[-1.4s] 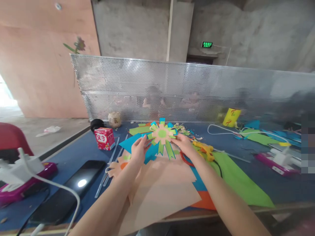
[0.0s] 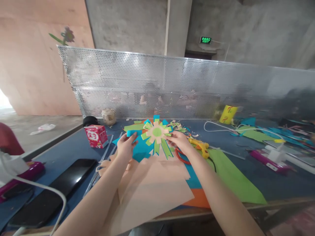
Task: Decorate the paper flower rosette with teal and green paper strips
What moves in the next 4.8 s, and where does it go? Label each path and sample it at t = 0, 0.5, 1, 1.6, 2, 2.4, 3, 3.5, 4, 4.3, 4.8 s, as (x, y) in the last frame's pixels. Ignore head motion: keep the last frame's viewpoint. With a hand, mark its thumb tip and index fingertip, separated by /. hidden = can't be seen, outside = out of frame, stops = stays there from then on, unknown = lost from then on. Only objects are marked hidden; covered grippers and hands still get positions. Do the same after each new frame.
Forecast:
green and peach paper flower rosette: (157, 132) (157, 131) (158, 164) stops
teal paper strip loop: (132, 133) (134, 135) (132, 135) (134, 137) (137, 137) (142, 137) (143, 138) stops
yellow hot glue gun: (201, 146) (201, 146) (201, 146) (199, 145) (197, 126) (179, 125) (171, 131) stops
left hand: (138, 133)/(134, 132) (142, 135)/(137, 135) (138, 133)/(135, 134) (141, 135)/(138, 137) (142, 135)/(140, 136) (147, 136)/(144, 141) (147, 138)/(145, 141) (147, 138)/(145, 141) (148, 138)/(145, 141) stops
right hand: (165, 137)/(166, 136) (164, 136)/(165, 136) (168, 145)/(168, 146) (200, 151)/(202, 150) (194, 133)/(193, 131) (177, 133)/(182, 130) (174, 138)/(179, 134) (174, 138)/(178, 134) (175, 137)/(178, 134) stops

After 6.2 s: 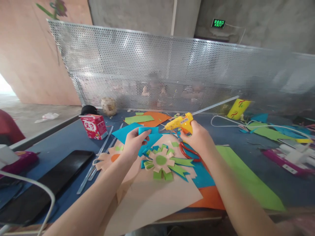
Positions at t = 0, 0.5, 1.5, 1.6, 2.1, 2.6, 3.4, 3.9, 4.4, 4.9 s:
green and peach paper flower rosette: (161, 160) (161, 160) (168, 150) (171, 133) (175, 130) (191, 145) (189, 142) (176, 137) (160, 129) (170, 128)
teal paper strip loop: (146, 131) (143, 130) (134, 125) (126, 121) (141, 127) (152, 140) (157, 156) (158, 153) (151, 139) (149, 133)
yellow hot glue gun: (181, 123) (197, 134) (206, 137) stops
left hand: (151, 130)/(147, 134) (149, 129)/(144, 133) (139, 122)/(137, 124) (132, 119)/(131, 121) (147, 124)/(145, 126) (159, 142)/(163, 131) (167, 155)/(173, 138) (163, 153)/(171, 138) (160, 139)/(165, 132) (157, 133)/(160, 129)
right hand: (183, 130)/(188, 127) (201, 134)/(200, 138) (173, 139)/(174, 137) (180, 130)/(181, 126) (181, 130)/(185, 127) (191, 127)/(180, 123) (192, 125)/(186, 119) (191, 124)/(186, 119) unknown

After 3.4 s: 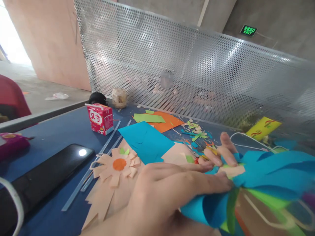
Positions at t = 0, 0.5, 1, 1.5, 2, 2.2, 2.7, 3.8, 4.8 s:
green and peach paper flower rosette: (242, 180) (236, 175) (225, 162) (219, 153) (218, 150) (219, 150) (220, 149) (212, 148) (212, 149)
teal paper strip loop: (204, 208) (196, 193) (184, 162) (178, 151) (174, 147) (174, 146) (176, 146) (169, 141) (168, 141)
left hand: (223, 211)/(251, 187) (203, 194)/(231, 178) (199, 166)/(211, 158) (191, 152)/(197, 147) (185, 147)/(187, 143) (184, 147)/(186, 143) (191, 148)/(186, 142) (183, 143)/(178, 137) (183, 141)/(176, 138)

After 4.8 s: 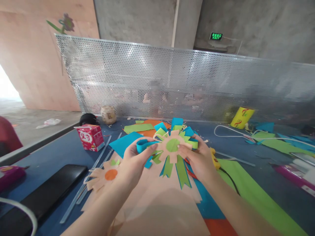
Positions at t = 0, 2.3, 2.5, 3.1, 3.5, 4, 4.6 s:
green and peach paper flower rosette: (173, 145) (188, 172) (181, 169) (167, 153) (171, 145) (170, 144) (167, 146)
teal paper strip loop: (145, 146) hidden (144, 186) (141, 146) (150, 133) (148, 137) (149, 138)
left hand: (156, 144)/(153, 142) (159, 203)/(184, 188) (158, 181)/(166, 161) (156, 148)/(150, 138) (141, 140)/(140, 128) (146, 140)/(150, 139) (150, 145)/(150, 141)
right hand: (180, 146)/(184, 136) (207, 149)/(203, 151) (194, 152)/(192, 141) (176, 154)/(173, 146) (176, 150)/(176, 145) (176, 150)/(175, 143) (173, 151)/(174, 146)

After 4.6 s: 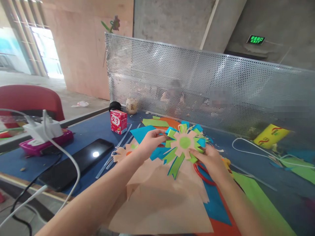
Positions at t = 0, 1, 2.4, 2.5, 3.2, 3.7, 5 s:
left hand: (168, 138)/(169, 134) (169, 131)/(168, 132) (169, 133)/(170, 137) (170, 133)/(170, 137) (169, 131)/(170, 131) stops

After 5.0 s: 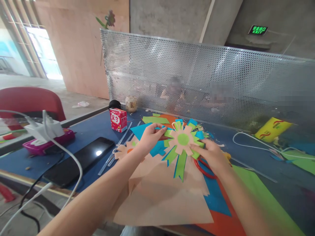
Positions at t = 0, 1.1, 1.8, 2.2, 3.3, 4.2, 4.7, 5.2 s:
green and peach paper flower rosette: (183, 139) (177, 151) (177, 151) (174, 151) (178, 152) stops
teal paper strip loop: (164, 129) (173, 131) (174, 133) (173, 133) (177, 136) (177, 136) (180, 134) (180, 135)
left hand: (167, 127)/(164, 128) (170, 127)/(171, 137) (172, 131)/(169, 136) (171, 132)/(169, 137) (176, 138)/(174, 141) (175, 138)/(174, 142) (176, 134)/(175, 135) (178, 134)/(178, 135)
right hand: (190, 144)/(190, 142) (184, 140)/(184, 139) (184, 141)/(183, 141) (184, 140)/(181, 138) (181, 144)/(183, 146) (182, 144)/(186, 145) (182, 143)/(188, 138) (181, 145)/(185, 137)

